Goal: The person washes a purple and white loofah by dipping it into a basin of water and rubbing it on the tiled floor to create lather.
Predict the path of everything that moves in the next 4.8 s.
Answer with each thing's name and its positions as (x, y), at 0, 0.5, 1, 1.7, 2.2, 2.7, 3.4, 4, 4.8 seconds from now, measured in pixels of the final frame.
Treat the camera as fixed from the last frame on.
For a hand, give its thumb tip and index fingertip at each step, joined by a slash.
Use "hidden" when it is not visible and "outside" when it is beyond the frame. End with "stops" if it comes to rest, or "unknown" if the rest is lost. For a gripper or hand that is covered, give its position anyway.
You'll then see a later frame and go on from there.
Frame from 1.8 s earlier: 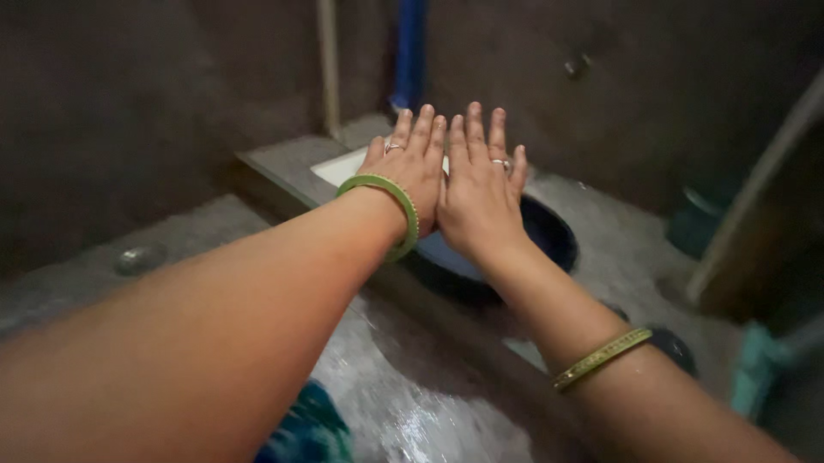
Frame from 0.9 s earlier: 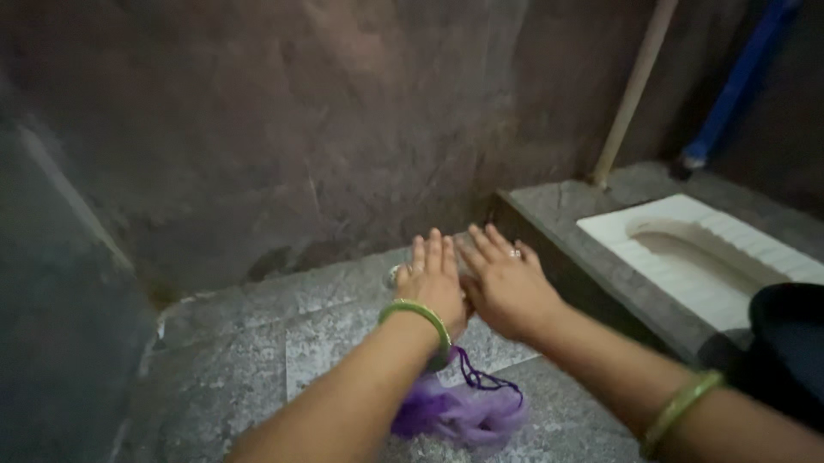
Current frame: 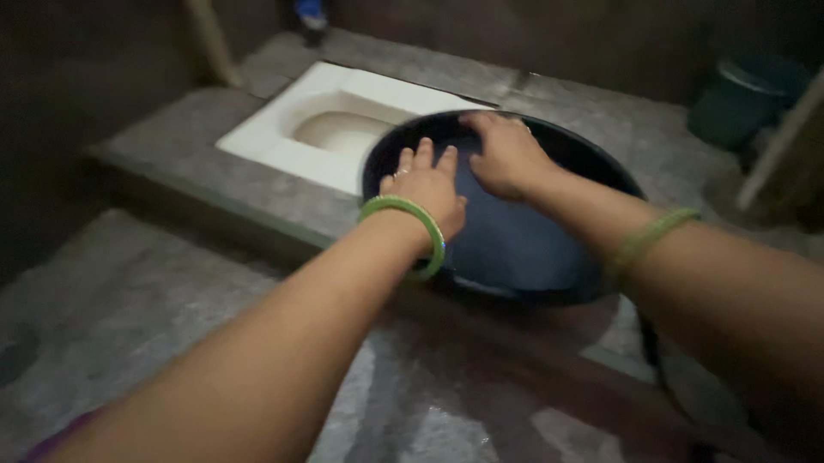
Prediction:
small steel pot: (515, 167) (502, 164) (531, 178) (381, 91) outside outside outside outside outside
left hand: (459, 204)/(446, 146) (497, 204)/(481, 158) (486, 233)/(476, 211) (436, 150)/(392, 101) outside outside outside outside outside
right hand: (471, 156)/(464, 116) (512, 163)/(500, 149) (544, 192)/(527, 166) (414, 85)/(399, 73) outside outside outside outside outside/(42, 305)

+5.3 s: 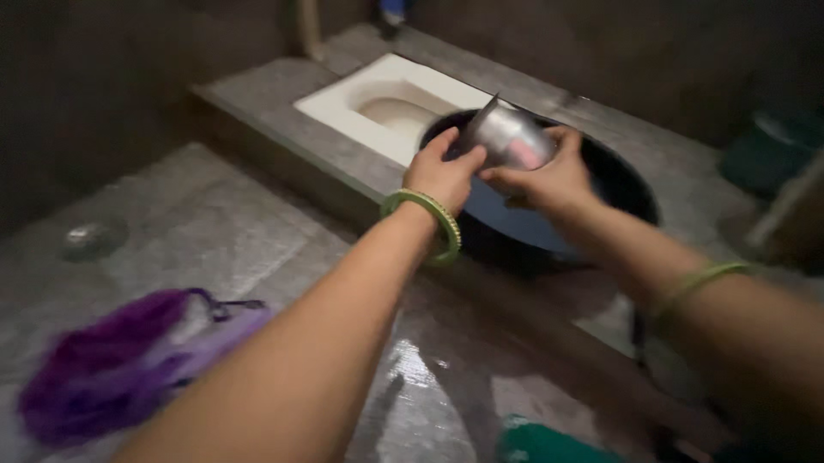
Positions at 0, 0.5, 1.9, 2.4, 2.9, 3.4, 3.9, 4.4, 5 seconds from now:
purple mesh loofah with cord loops: (122, 367) (122, 367) (107, 351) (175, 335) (71, 356) (166, 356) (66, 379) (269, 367) outside
small steel pot: (507, 139) (480, 182) hidden hidden hidden hidden hidden hidden hidden
left hand: (478, 150)/(449, 131) (491, 205)/(492, 168) (61, 390)/(31, 303) (150, 361)/(99, 305) (30, 376)/(20, 331) (132, 366)/(66, 336) (30, 396)/(21, 365) (234, 407)/(225, 378) outside
right hand: (488, 176)/(541, 132) (486, 187)/(521, 159) (80, 368)/(81, 297) (188, 352)/(177, 310) (47, 389)/(64, 319) (178, 363)/(185, 344) (70, 397)/(86, 337) (260, 345)/(228, 337) outside

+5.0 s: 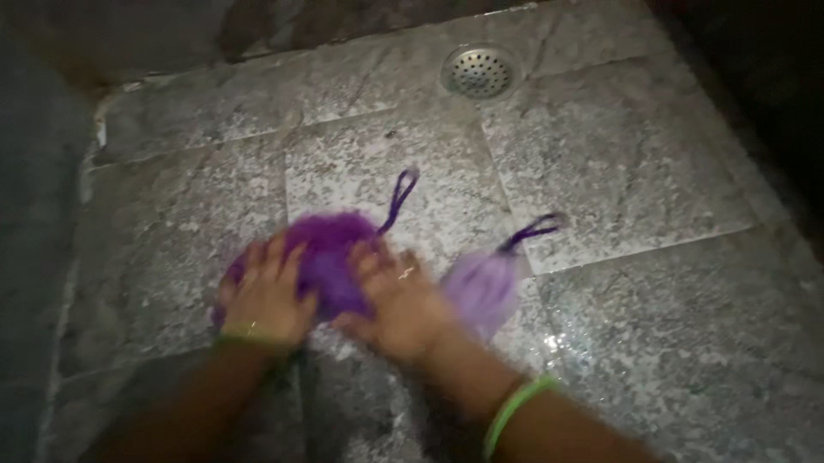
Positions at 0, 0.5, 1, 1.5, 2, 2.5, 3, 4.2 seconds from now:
purple mesh loofah with cord loops: (341, 277) (603, 295) (398, 225) (604, 257) (719, 335) (420, 312) (672, 287) (462, 265)
left hand: (318, 298)/(298, 242) (588, 355)/(599, 300) (383, 237)/(373, 204) (610, 257)/(566, 183) (697, 362)/(708, 311) (444, 347)/(415, 280) (697, 347)/(692, 260) (496, 303)/(458, 227)
right hand: (342, 325)/(353, 272) (612, 324)/(610, 253) (424, 246)/(431, 206) (690, 295)/(734, 268) (719, 246)/outside (410, 285)/(419, 248) (716, 287)/(793, 266) (477, 272)/(478, 205)

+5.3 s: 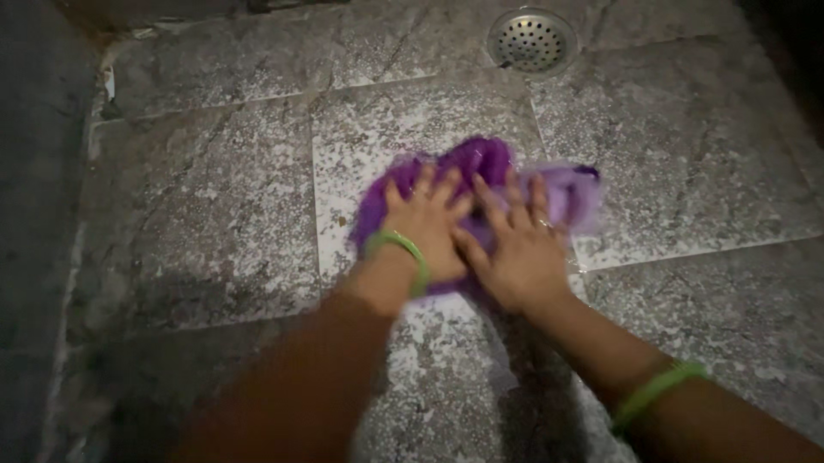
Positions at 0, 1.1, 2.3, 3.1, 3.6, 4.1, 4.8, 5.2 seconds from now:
purple mesh loofah with cord loops: (470, 225) (342, 348) (302, 264) (732, 232) (488, 276) (480, 218) (472, 313) (501, 317)
left hand: (463, 251)/(473, 187) (380, 375)/(268, 314) (338, 278)/(260, 243) (750, 248)/(723, 181) (484, 321)/(474, 268) (493, 276)/(462, 205) (466, 365)/(456, 287) (482, 378)/(484, 289)
right hand: (455, 235)/(480, 175) (369, 353)/(364, 287) (314, 246)/(323, 189) (779, 237)/outside (504, 283)/(525, 212) (493, 240)/(512, 193) (498, 353)/(508, 300) (526, 364)/(546, 304)

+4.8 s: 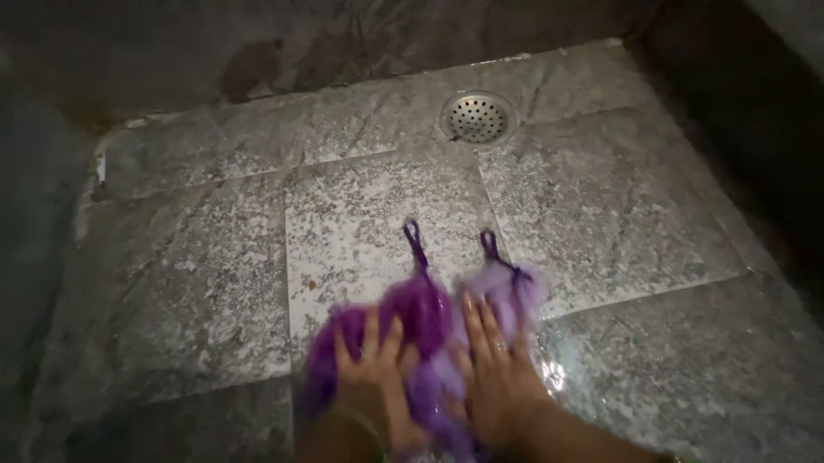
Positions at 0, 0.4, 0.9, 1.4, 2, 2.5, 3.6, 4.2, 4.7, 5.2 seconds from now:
purple mesh loofah with cord loops: (425, 360) (450, 362) (379, 223) (532, 426) (322, 336) (444, 273) (389, 328) (479, 319) (379, 443) (491, 333)
left hand: (423, 413)/(409, 336) (437, 425)/(434, 336) (380, 245)/(336, 191) outside/(519, 399) (332, 369)/(292, 304) (458, 290)/(399, 243) (412, 342)/(337, 307) (494, 363)/(449, 291) outside/(334, 405) (509, 389)/(477, 301)
right hand: (449, 398)/(458, 343) (475, 407)/(491, 345) (414, 233)/(429, 186) (555, 422)/(585, 339) (351, 360)/(347, 328) (476, 276)/(500, 252) (414, 343)/(438, 286) (502, 297)/(542, 252) (402, 459)/(400, 385) (500, 330)/(521, 261)

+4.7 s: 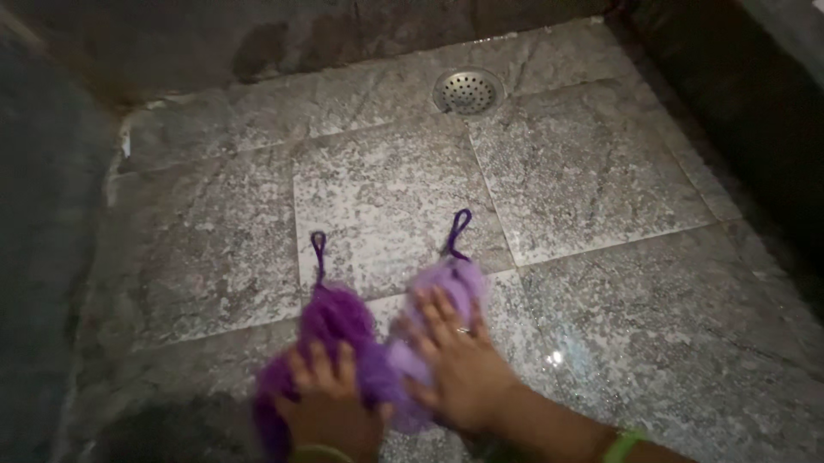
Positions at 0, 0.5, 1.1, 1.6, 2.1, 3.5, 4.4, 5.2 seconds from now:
purple mesh loofah with cord loops: (380, 367) (481, 278) (394, 373) (459, 253) (357, 312) (486, 300) (370, 227) (248, 223)
left hand: (394, 407)/(341, 342) (495, 321)/(467, 249) (409, 437)/(370, 354) (471, 293)/(447, 223) (375, 364)/(335, 302) (504, 358)/(475, 277) (391, 260)/(355, 205) (262, 256)/(206, 205)
right hand: (398, 374)/(396, 309) (490, 277)/(509, 217) (418, 402)/(407, 332) (471, 262)/(478, 208) (371, 323)/(372, 266) (490, 323)/(473, 257) (388, 238)/(376, 190) (263, 223)/(256, 185)

